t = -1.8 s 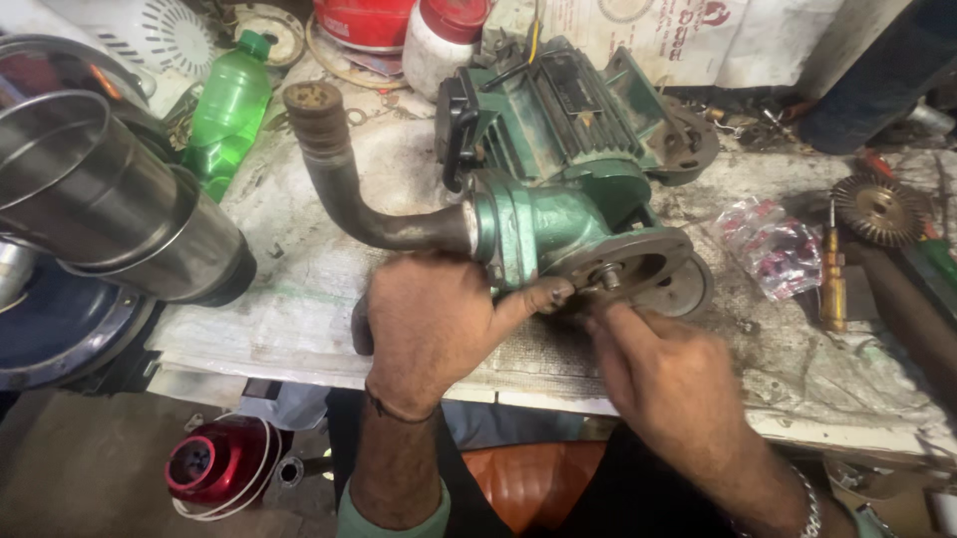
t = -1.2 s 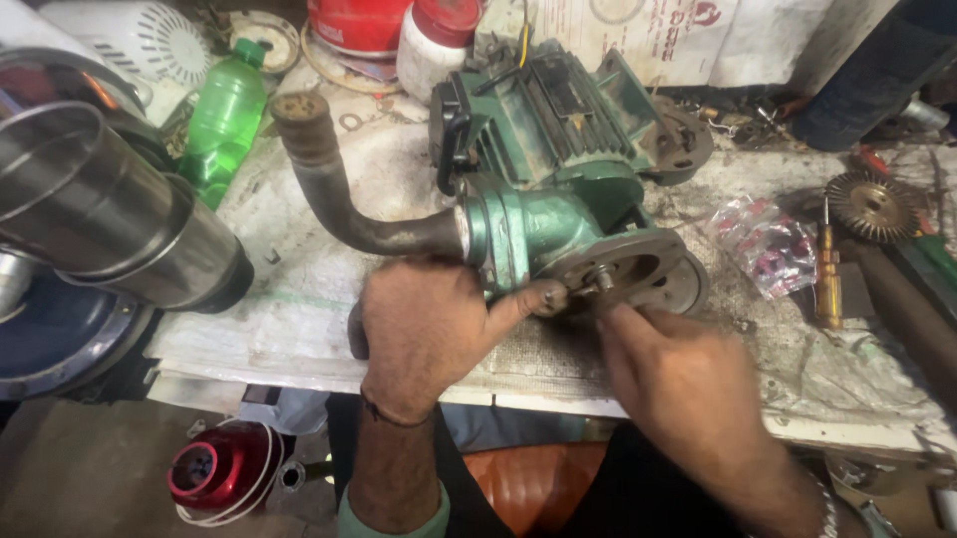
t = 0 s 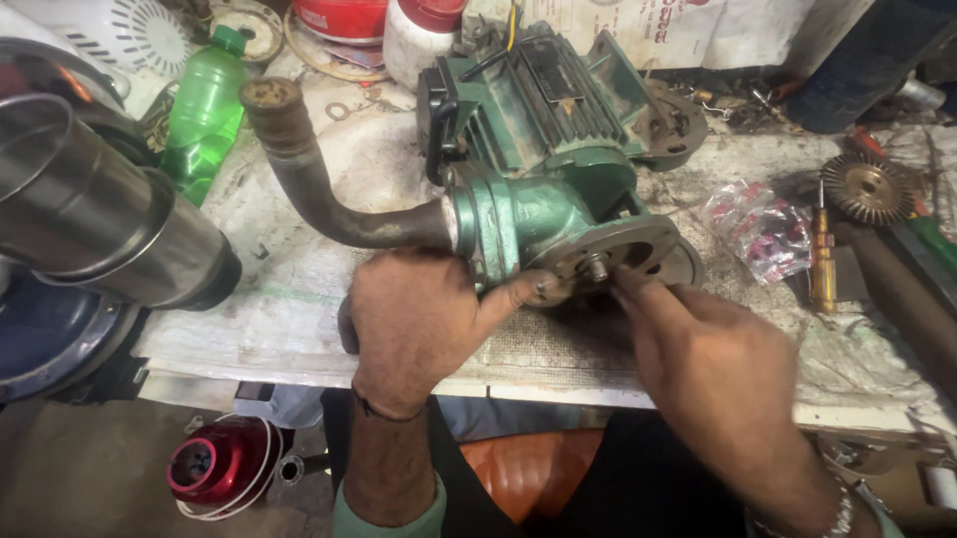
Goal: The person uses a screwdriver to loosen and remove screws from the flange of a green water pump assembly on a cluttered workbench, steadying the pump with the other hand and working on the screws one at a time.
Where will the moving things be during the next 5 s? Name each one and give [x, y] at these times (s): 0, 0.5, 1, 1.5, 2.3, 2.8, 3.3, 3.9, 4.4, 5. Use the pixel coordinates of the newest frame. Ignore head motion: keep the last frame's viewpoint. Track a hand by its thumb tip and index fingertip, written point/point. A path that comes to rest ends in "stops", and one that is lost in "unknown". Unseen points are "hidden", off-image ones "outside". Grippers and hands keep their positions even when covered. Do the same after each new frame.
folded dark sandpaper piece: [621, 287] [650, 285] [634, 289] [622, 289] [637, 305] [628, 292] stops
left hand: [550, 288]/[482, 264] [545, 288]/[472, 273] [578, 385]/[508, 315] [581, 297]/[592, 263] [592, 284]/[596, 289] [323, 258]/[290, 247] [378, 20]/[409, 48] [499, 38]/outside [527, 39]/[492, 40] [527, 38]/[475, 11]
right hand: [628, 302]/[622, 271] [648, 317]/[669, 266] [636, 312]/[658, 288] [627, 303]/[627, 273] [625, 322]/[631, 289] [617, 300]/[628, 278] [614, 289]/[628, 274] [611, 294]/[626, 275] [610, 304]/[625, 279] [618, 293]/[629, 271]

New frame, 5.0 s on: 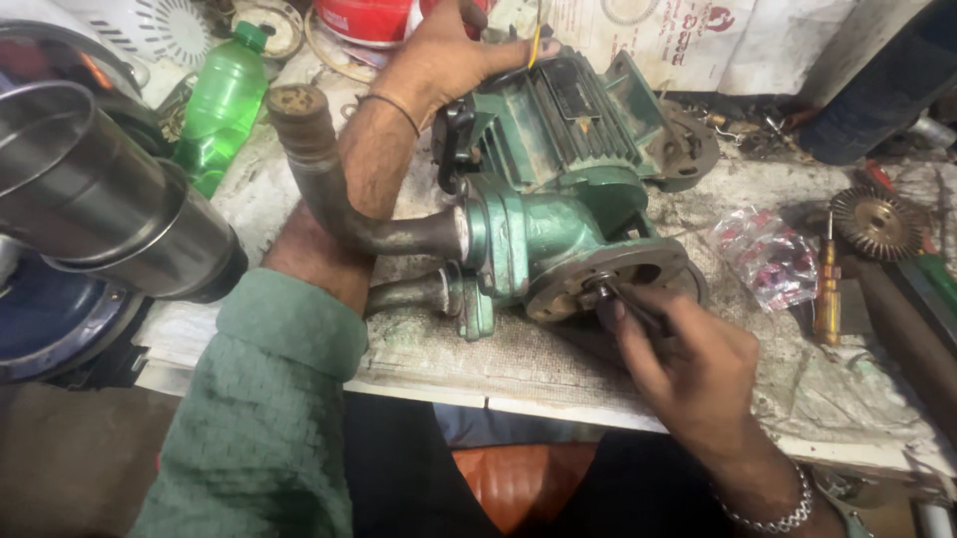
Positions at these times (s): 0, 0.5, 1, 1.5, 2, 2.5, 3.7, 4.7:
left hand: [545, 52]/[494, 22] [546, 47]/[487, 8] [542, 55]/[516, 50] [545, 52]/[478, 20] [537, 55]/[508, 55] [539, 56]/[497, 52] [537, 55]/[488, 55] [537, 56]/[512, 60]

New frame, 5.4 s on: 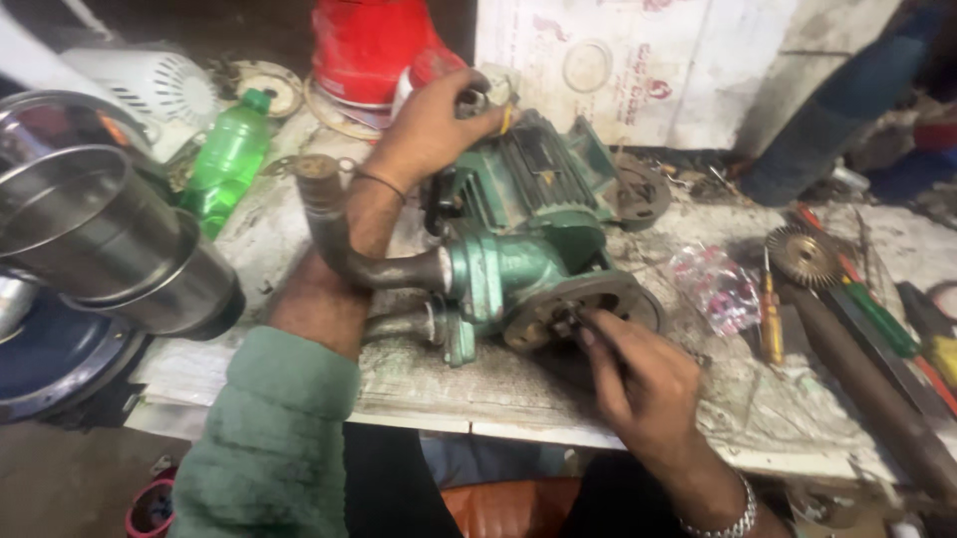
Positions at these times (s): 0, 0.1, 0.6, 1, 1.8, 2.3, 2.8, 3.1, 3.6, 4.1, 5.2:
folded dark sandpaper piece: [586, 329] [584, 331] [580, 330] [580, 333] [597, 332] [598, 333] stops
left hand: [506, 116]/[483, 86] [499, 117]/[471, 99] [496, 118]/[460, 93] [398, 161]/[379, 119] [560, 308]/[579, 247] [571, 318]/[592, 280] [569, 315]/[587, 276] [546, 306]/[557, 276] [564, 314]/[486, 285] [557, 323]/[461, 321] [600, 360]/[530, 316]
right hand: [590, 335]/[592, 312] [589, 336]/[590, 314] [583, 337]/[589, 313] [582, 338]/[588, 314] [605, 343]/[608, 318] [609, 344]/[609, 312] [606, 345]/[606, 318] stops

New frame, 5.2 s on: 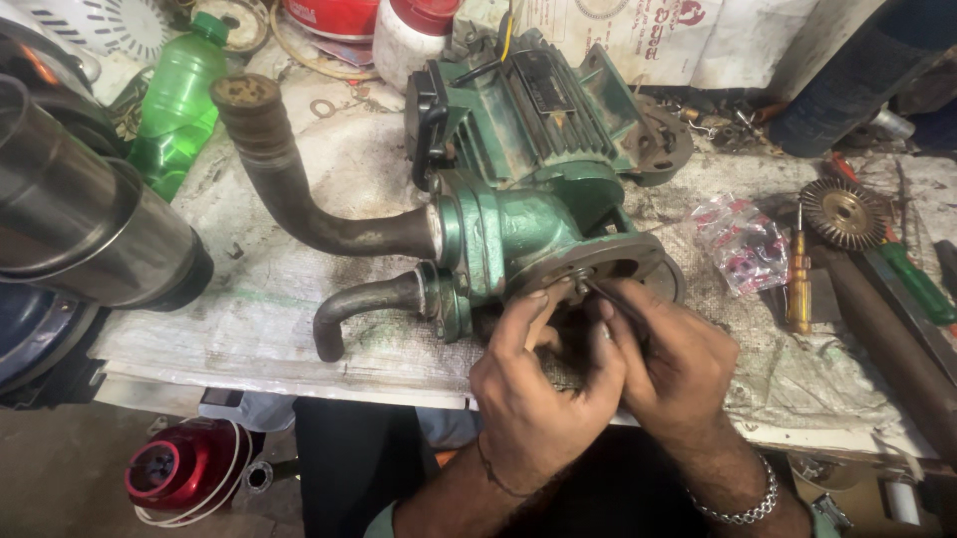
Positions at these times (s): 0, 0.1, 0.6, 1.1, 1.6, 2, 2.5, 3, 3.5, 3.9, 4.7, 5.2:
left hand: [609, 331]/[533, 284] [607, 327]/[534, 285] [603, 329]/[545, 289] [620, 353]/[546, 276] [611, 346]/[549, 289] [606, 339]/[547, 284] [592, 326]/[572, 309] [587, 312]/[575, 306] [584, 313]/[575, 298] stops
right hand: [607, 310]/[620, 280] [606, 310]/[616, 282] [606, 309]/[622, 281] [607, 308]/[619, 280] [608, 309]/[616, 283] [610, 306]/[620, 281] [619, 309]/[606, 280] [622, 335]/[605, 287] [627, 332]/[602, 288] [629, 332]/[603, 285] [620, 322]/[612, 284] [625, 331]/[612, 283]

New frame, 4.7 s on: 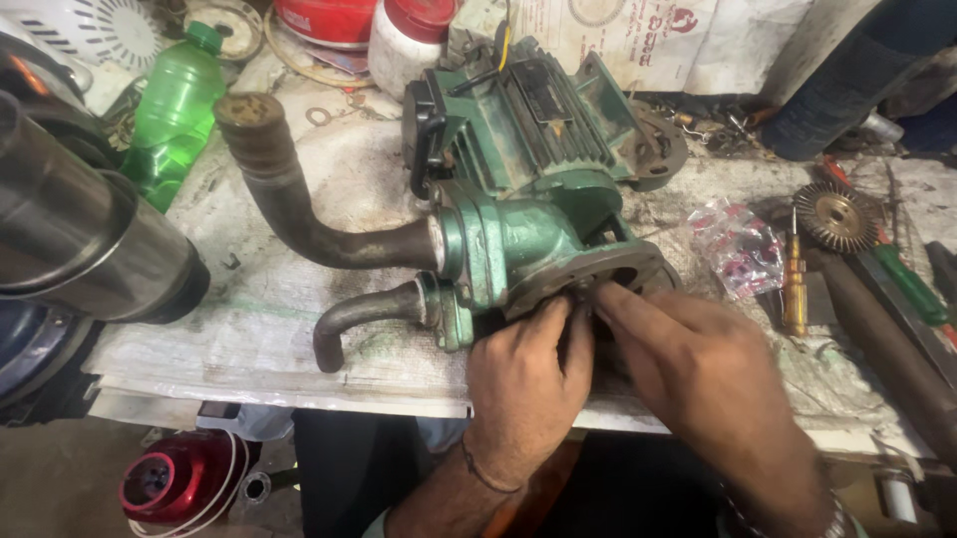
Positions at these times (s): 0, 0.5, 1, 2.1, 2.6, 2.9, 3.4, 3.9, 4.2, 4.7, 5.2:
folded dark sandpaper piece: hidden [599, 309] [607, 309] [677, 288] [673, 292] [651, 305] hidden hidden hidden [593, 308] [625, 314]
left hand: [583, 316]/[572, 301] [582, 314]/[571, 297] [595, 336]/[599, 305] [561, 301]/[604, 309] [563, 298]/[596, 301] [562, 304]/[606, 300] [556, 306]/[589, 322] [531, 328]/[596, 353] [530, 323]/[598, 331] [530, 328]/[589, 305] [525, 324]/[573, 325]
right hand: [619, 328]/[611, 290] [624, 336]/[611, 288] [626, 334]/[624, 296] [684, 303]/[702, 268] [677, 304]/[692, 270] [658, 314]/[663, 281] [628, 327]/[598, 285] [615, 327]/[590, 285] [620, 349]/[591, 297] [629, 340]/[602, 298] [647, 319]/[640, 282]

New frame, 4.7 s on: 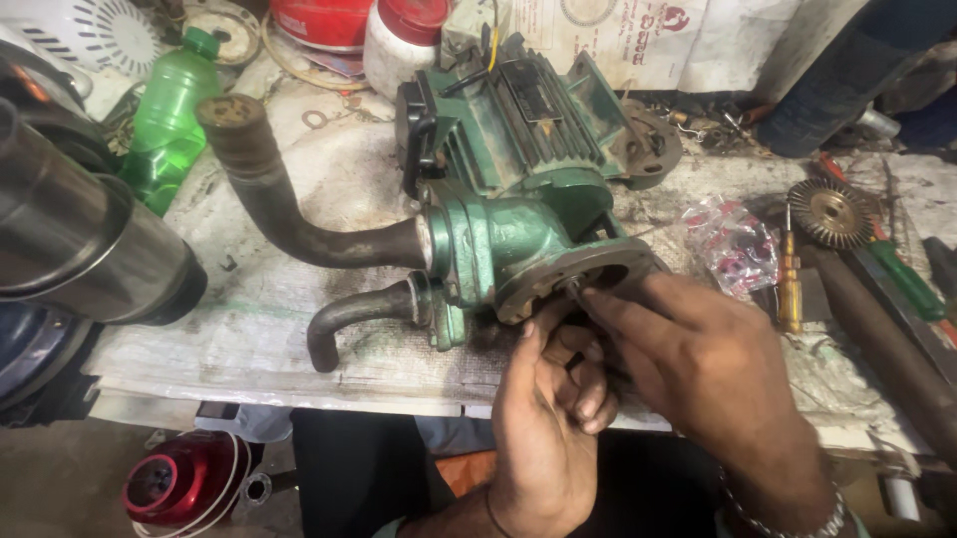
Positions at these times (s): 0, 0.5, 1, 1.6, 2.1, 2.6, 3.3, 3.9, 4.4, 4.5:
yellow-handled screwdriver: [790, 276] [790, 276] [790, 276] [790, 276] [790, 276] [794, 258] [735, 307] [622, 308] [627, 308] [619, 337]
folded dark sandpaper piece: [588, 306] [617, 312] [588, 303] [594, 309] [689, 295] stops
left hand: [526, 327]/[585, 304] [522, 322]/[570, 324] [535, 339]/[572, 295] [536, 338]/[578, 296] [552, 303]/[607, 291] [532, 296]/[576, 299] [548, 299]/[617, 281] [564, 294]/[628, 279] [568, 295]/[619, 304] [567, 304]/[621, 287]
right hand: [625, 338]/[597, 296] [640, 317]/[633, 280] [613, 327]/[597, 289] [620, 328]/[607, 294] [776, 303]/[784, 287] [763, 303]/[778, 290] [698, 381]/[743, 326] [642, 344]/[712, 314] [634, 336]/[687, 301] [601, 349]/[653, 306]

